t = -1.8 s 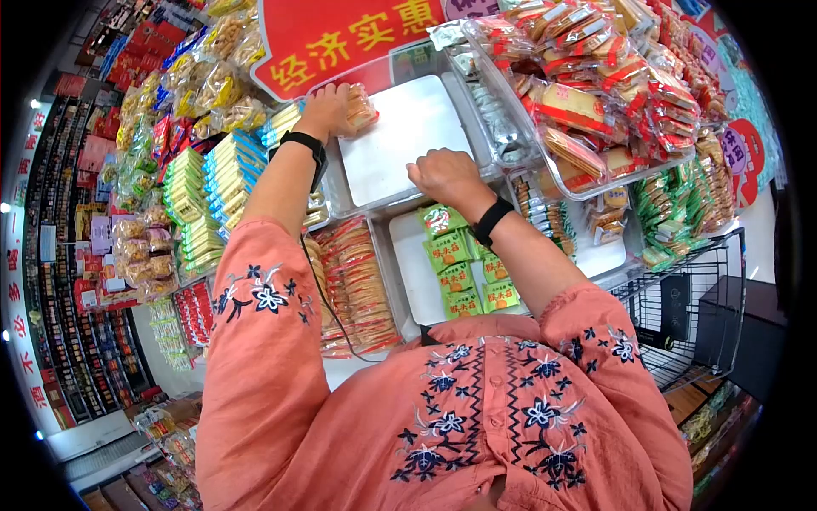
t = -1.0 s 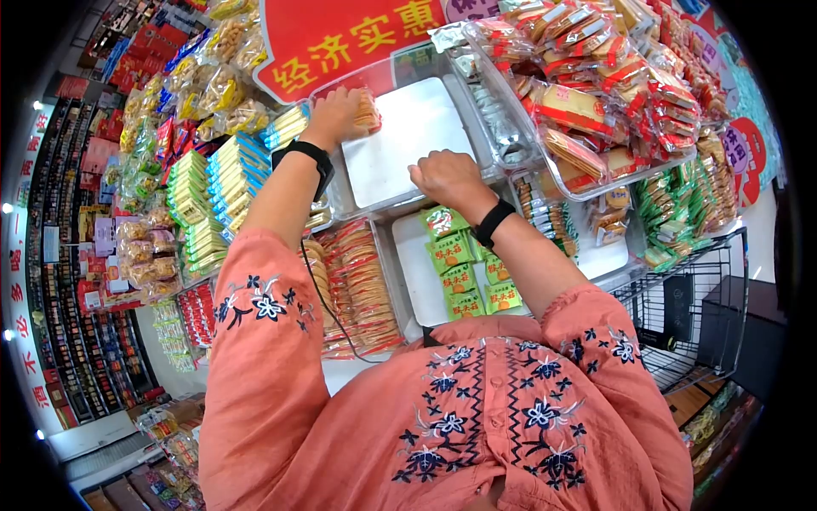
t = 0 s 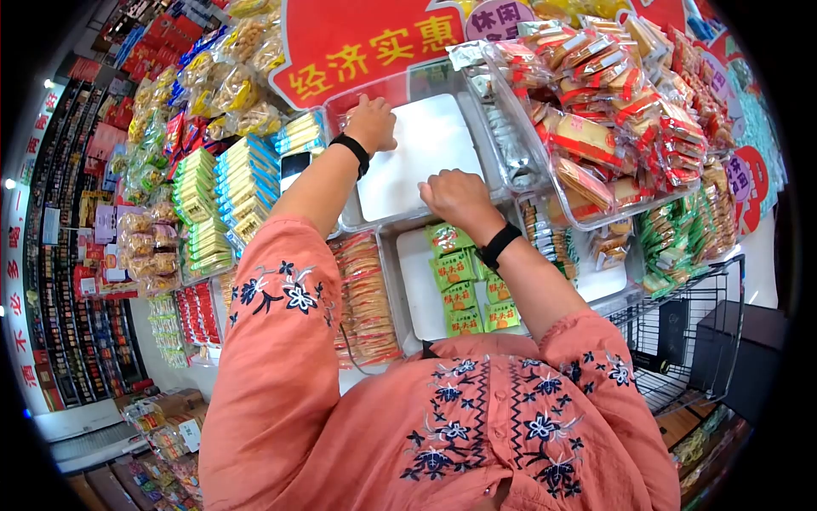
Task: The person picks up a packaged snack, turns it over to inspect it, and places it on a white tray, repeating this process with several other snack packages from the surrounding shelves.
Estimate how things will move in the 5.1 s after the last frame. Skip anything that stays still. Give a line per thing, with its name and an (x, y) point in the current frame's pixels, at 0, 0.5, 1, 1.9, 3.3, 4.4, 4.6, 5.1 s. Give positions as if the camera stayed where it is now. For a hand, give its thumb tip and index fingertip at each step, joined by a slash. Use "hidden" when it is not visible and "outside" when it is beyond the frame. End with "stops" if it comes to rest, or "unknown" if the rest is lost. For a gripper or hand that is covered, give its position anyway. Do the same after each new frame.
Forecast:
stack of red-trimmed cracker packs: (350, 120) (349, 118) (367, 126) (367, 126) (367, 126) (376, 125) stops
left hand: (389, 139)/(385, 124) (397, 137)/(395, 115) (412, 172)/(409, 147) (379, 182)/(373, 174) (375, 160)/(370, 147) (370, 129)/(369, 122) (363, 126)/(361, 116) (382, 134)/(371, 112)

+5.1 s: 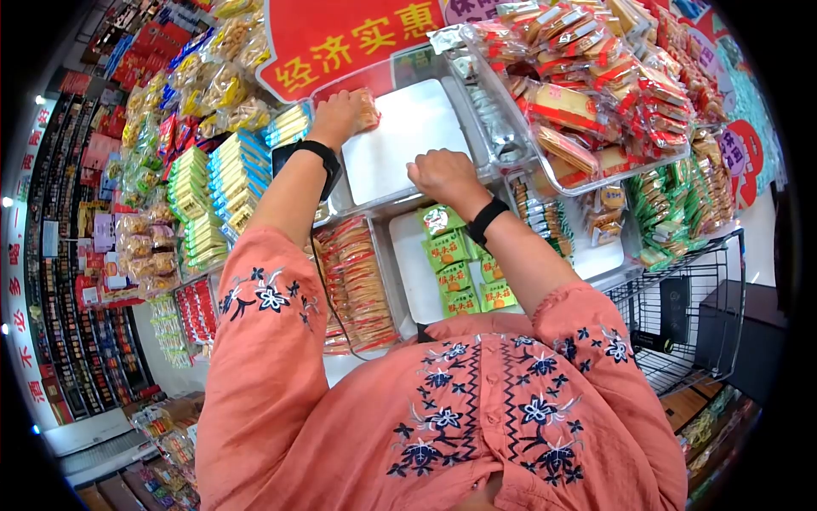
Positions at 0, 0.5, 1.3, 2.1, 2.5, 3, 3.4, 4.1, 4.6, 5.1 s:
left hand: (368, 120)/(357, 100) (366, 120)/(360, 98) (368, 124)/(358, 104) (360, 121)/(359, 108) (355, 118)/(351, 98) (356, 121)/(347, 102) (362, 126)/(347, 107) (422, 116)/(404, 89) (540, 109)/(532, 73) (542, 110)/(534, 74)
right hand: (412, 166)/(429, 174) (413, 165)/(428, 174) (413, 166)/(427, 175) (413, 165)/(428, 174) (414, 166)/(428, 175) (413, 166)/(427, 173) (414, 166)/(426, 170) (417, 162)/(420, 164) (474, 227)/(467, 223) (502, 235)/(489, 236)

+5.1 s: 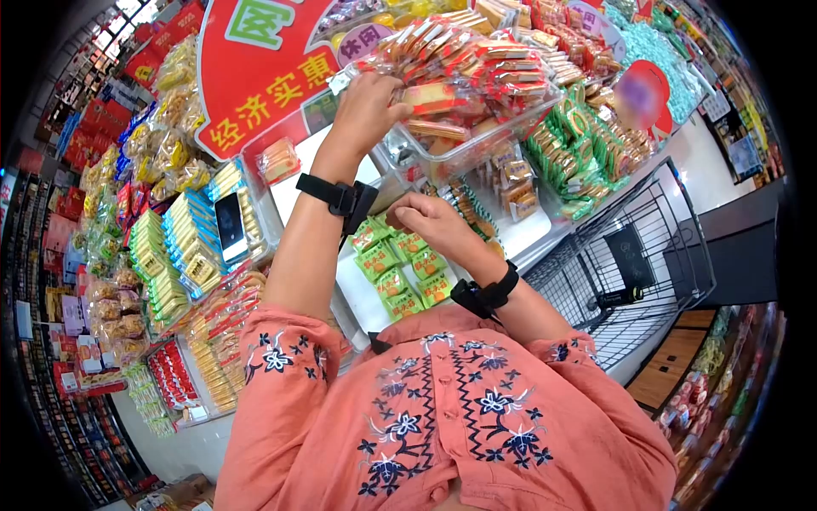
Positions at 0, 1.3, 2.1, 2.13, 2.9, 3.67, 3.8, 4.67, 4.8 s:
red and yellow cracker pack: (428, 98) (345, 185) (321, 171) (321, 170) (331, 185) stops
red and yellow cracker pack: (438, 130) (438, 130) (438, 130) (438, 130) (438, 130) (438, 130) (445, 123) (368, 175) (360, 181)
left hand: (408, 107)/(397, 82) (315, 188)/(321, 188) (305, 173)/(305, 172) (307, 172)/(306, 170) (318, 172)/(310, 169) (422, 136)/(422, 114) (425, 130)/(425, 112) (339, 176)/(352, 180) (328, 181)/(342, 185)
right hand: (399, 212)/(392, 218) (367, 174)/(366, 164) (370, 187)/(365, 184) (371, 188)/(366, 185) (381, 195)/(375, 193) (422, 187)/(409, 187) (433, 182)/(419, 180) (399, 162)/(389, 170) (387, 166)/(380, 173)

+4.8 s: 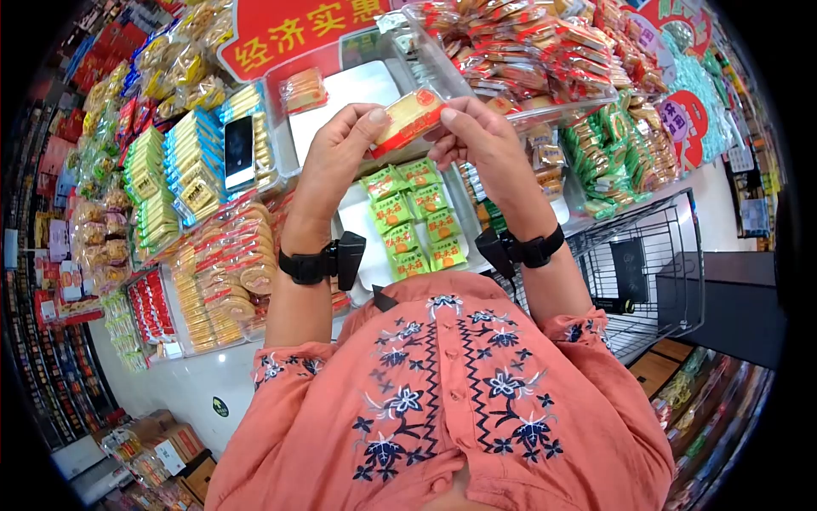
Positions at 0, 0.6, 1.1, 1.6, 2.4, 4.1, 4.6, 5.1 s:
red and yellow cracker pack: (407, 121) (373, 139) (372, 151) (363, 146) (373, 148) hidden hidden (288, 119)
left hand: (378, 111)/(389, 120) (326, 122)/(348, 130) (331, 138)/(349, 151) (323, 151)/(334, 141) (348, 167)/(345, 141) unknown
right hand: (450, 110)/(437, 117) (405, 131)/(399, 133) (401, 141)/(394, 142) (397, 130)/(378, 130) (400, 131)/(383, 130) unknown

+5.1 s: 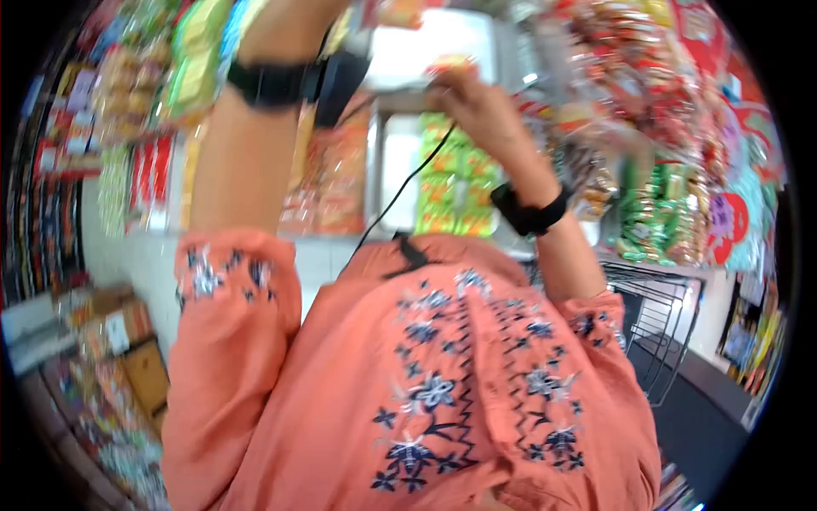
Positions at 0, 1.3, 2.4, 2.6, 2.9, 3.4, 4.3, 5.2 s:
red and yellow cracker pack: (397, 11) (700, 96) hidden hidden hidden hidden hidden hidden
red and yellow cracker pack: hidden hidden (503, 50) (492, 51) (482, 57) (478, 63) (478, 69) (473, 71)
left hand: outside (697, 103)/(691, 71) (476, 73)/(471, 15) (469, 73)/(460, 16) (463, 78)/(453, 31) (463, 84)/(453, 40) (459, 87)/(451, 49) (456, 89)/(443, 41)
right hand: (442, 96)/(438, 83) (660, 151)/(646, 137) (554, 61)/(536, 54) (543, 62)/(526, 57) (532, 65)/(517, 61) (527, 69)/(514, 66) (524, 73)/(509, 70) (518, 77)/(505, 72)

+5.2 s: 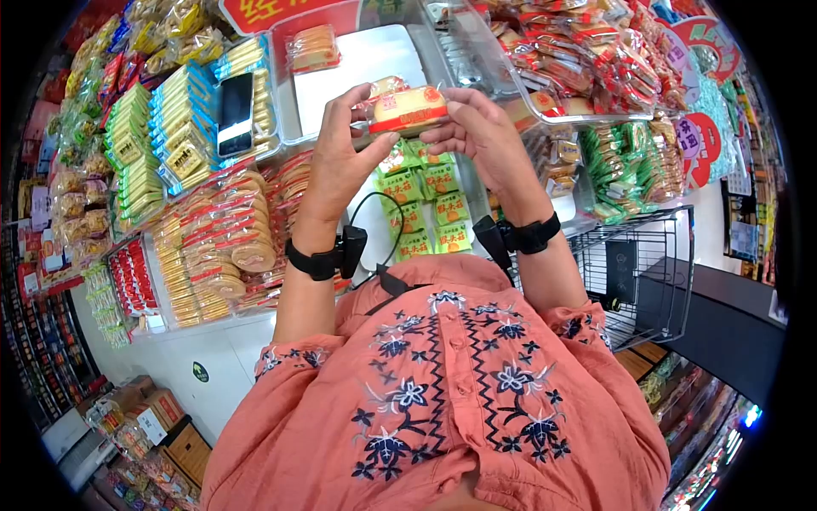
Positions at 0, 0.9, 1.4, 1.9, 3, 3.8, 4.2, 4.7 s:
red and yellow cracker pack: (407, 110) (409, 110) (406, 111) (405, 111) (410, 102) (376, 94) (404, 85) (404, 85)
left hand: (396, 136)/(369, 88) (371, 127)/(371, 102) (375, 126)/(366, 92) (372, 124)/(360, 90) (380, 117)/(382, 94) (369, 83)/(357, 80) (376, 62)/(370, 55) (401, 82)/(396, 73)
right hand: (455, 103)/(440, 96) (457, 110)/(440, 98) (451, 118)/(438, 92) (449, 116)/(437, 90) (453, 95)/(438, 91) (464, 119)/(449, 117) (579, 118)/(561, 107) (635, 68)/(676, 70)

